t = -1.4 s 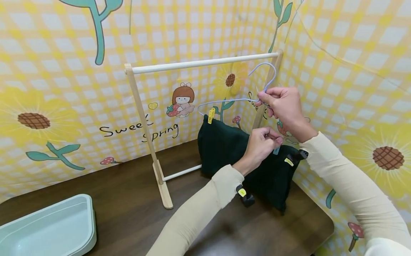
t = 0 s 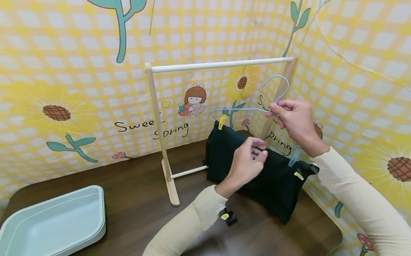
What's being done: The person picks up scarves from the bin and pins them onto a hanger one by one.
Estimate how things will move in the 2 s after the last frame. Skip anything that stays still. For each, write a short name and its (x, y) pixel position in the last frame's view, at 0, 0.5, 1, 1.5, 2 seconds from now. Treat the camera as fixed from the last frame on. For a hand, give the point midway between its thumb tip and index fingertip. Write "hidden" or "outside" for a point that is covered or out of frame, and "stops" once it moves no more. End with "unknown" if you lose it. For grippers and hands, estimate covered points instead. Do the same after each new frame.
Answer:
lavender wire hanger: (268, 113) (264, 112) (269, 101) (276, 92) (276, 87)
dark green scarf: (259, 171) (255, 168) (256, 160) (261, 157) (263, 155)
yellow clothespin: (222, 122) (219, 121) (223, 112) (229, 104) (231, 100)
teal clothespin: (294, 158) (291, 157) (293, 147) (299, 140) (299, 135)
left hand: (258, 147) (222, 151) (189, 159) (170, 164) (158, 165)
right hand: (260, 106) (257, 105) (260, 94) (267, 83) (266, 79)

